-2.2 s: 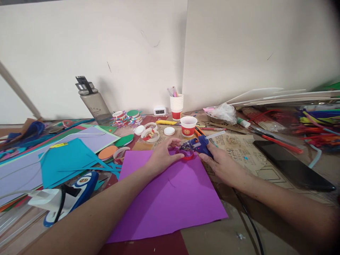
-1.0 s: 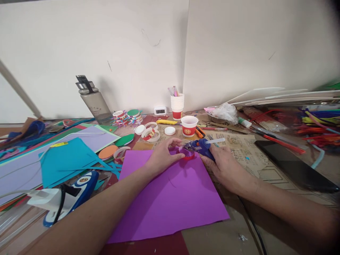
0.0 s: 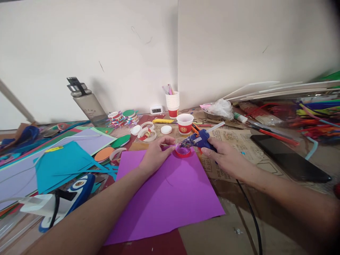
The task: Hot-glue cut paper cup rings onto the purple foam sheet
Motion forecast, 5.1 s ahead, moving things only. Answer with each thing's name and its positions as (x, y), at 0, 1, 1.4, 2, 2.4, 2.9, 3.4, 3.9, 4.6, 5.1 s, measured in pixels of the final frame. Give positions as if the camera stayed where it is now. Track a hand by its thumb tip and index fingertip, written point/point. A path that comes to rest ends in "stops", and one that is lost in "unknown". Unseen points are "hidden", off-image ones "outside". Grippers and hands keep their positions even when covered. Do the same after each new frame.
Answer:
left hand: (177, 147)/(176, 144) (177, 148)/(176, 149) (177, 147)/(176, 149) (178, 148)/(176, 149) (177, 148)/(176, 149) (177, 148)/(176, 150) (177, 148)/(176, 149) (177, 148)/(176, 150) (173, 146)/(175, 147) (167, 138)/(170, 138)
right hand: (201, 148)/(196, 145) (199, 148)/(198, 150) (197, 146)/(196, 149) (199, 148)/(200, 152) (199, 147)/(199, 151) (199, 148)/(198, 148) (197, 150)/(195, 146) (199, 150)/(199, 149) (206, 148)/(205, 146) (206, 145)/(202, 140)

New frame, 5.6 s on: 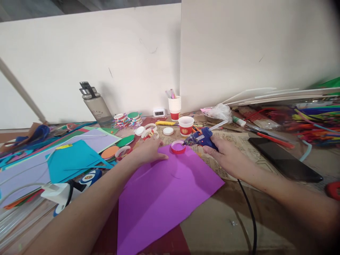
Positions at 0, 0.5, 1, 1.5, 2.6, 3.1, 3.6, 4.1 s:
blue hot glue gun: (203, 138) (209, 129) (215, 131) (211, 142) (213, 144) stops
purple foam sheet: (162, 188) (158, 188) (162, 182) (168, 171) (168, 166) stops
red paper cup ring: (178, 147) (185, 153) (191, 166) (195, 162) (200, 164) stops
left hand: (167, 157)/(162, 148) (167, 149)/(168, 150) (176, 152)/(181, 152) (185, 141)/(189, 142) (191, 165)/(186, 154) (193, 173)/(188, 157) (194, 175)/(188, 157) (194, 175)/(191, 160)
right hand: (203, 146)/(202, 145) (210, 137)/(204, 135) (220, 140)/(210, 139) (217, 151)/(204, 145) (218, 154)/(217, 155) (214, 155)/(212, 155) (219, 156)/(217, 159) (218, 156)/(219, 157)

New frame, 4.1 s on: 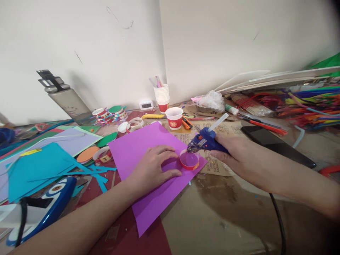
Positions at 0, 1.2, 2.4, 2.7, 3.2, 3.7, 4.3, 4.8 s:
blue hot glue gun: (205, 141) (201, 144) (206, 140) (208, 139) (206, 141) (211, 137) (214, 126) (206, 130)
purple foam sheet: (153, 167) (153, 167) (153, 167) (150, 173) (153, 175) (164, 189) (160, 193) (172, 203)
red paper cup ring: (190, 160) (190, 160) (190, 160) (190, 160) (190, 160) (191, 159) (180, 143) (175, 148)
left hand: (183, 174)/(180, 157) (183, 174)/(180, 158) (180, 169)/(177, 160) (175, 166)/(174, 168) (172, 152)/(184, 142) (177, 156)/(174, 144) (163, 143)/(157, 142) (170, 155)/(162, 146)
right hand: (207, 152)/(209, 152) (204, 154)/(201, 152) unknown

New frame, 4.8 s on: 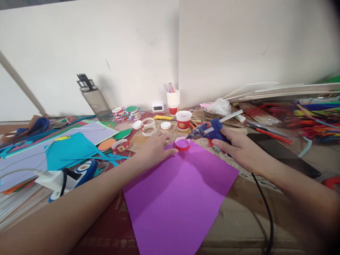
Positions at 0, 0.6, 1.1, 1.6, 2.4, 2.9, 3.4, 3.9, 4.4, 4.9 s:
blue hot glue gun: (211, 130) (201, 134) (185, 134) (185, 136) (188, 137) stops
purple foam sheet: (176, 191) (186, 192) (188, 194) (183, 192) stops
red paper cup ring: (182, 145) (176, 145) stops
left hand: (177, 151)/(171, 143) (180, 153)/(168, 145) (176, 154)/(170, 134) (178, 152)/(174, 133) stops
right hand: (211, 140)/(208, 138) (201, 142)/(197, 135) (189, 140)/(188, 139) (188, 143)/(187, 141) (191, 144)/(191, 144) stops

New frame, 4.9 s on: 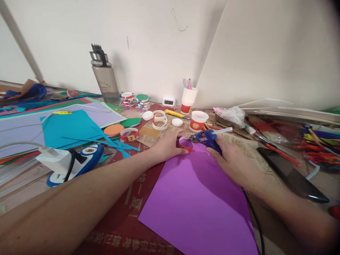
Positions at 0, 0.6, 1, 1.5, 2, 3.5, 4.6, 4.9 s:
blue hot glue gun: (207, 139) (212, 133) (207, 136) (201, 136) (191, 135) (223, 128) (216, 131) (214, 133)
red paper cup ring: (185, 145) (180, 140) (179, 142) (179, 141) stops
red and white paper cup ring: (129, 135) (129, 135) (129, 135) (129, 135) (129, 135) (129, 135) (150, 128) (153, 130)
left hand: (188, 153)/(186, 133) (186, 148)/(179, 133) (168, 132)/(172, 130) (180, 145)/(181, 128) (183, 147)/(182, 129) (170, 126)/(169, 125) (150, 136)/(140, 134) (153, 137)/(147, 135)
right hand: (208, 146)/(207, 146) (210, 141)/(214, 149) (205, 145)/(204, 147) (200, 145)/(198, 139) (193, 143)/(190, 141) (218, 135)/(222, 148) (213, 139)/(210, 144) (211, 141)/(208, 145)

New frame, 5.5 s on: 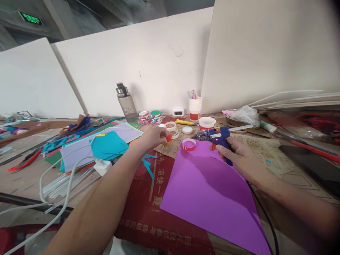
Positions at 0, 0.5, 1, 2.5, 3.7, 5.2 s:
blue hot glue gun: (219, 136) (218, 137) (218, 137) (216, 138) (256, 124) (247, 129)
red paper cup ring: (189, 145) (189, 145) (189, 145) (189, 145) (205, 143) (205, 146)
red and white paper cup ring: (167, 137) (168, 129) (168, 133) (172, 130) (174, 126) (174, 126)
left hand: (166, 142)/(165, 140) (166, 129)/(166, 133) (168, 133)/(168, 137) (172, 132)/(169, 134) (202, 145)/(213, 138) (212, 154)/(205, 140)
right hand: (217, 145)/(218, 150) (216, 146)/(218, 152) (216, 146)/(216, 151) (215, 147)/(212, 148) (249, 129)/(249, 135) (239, 135)/(242, 142)

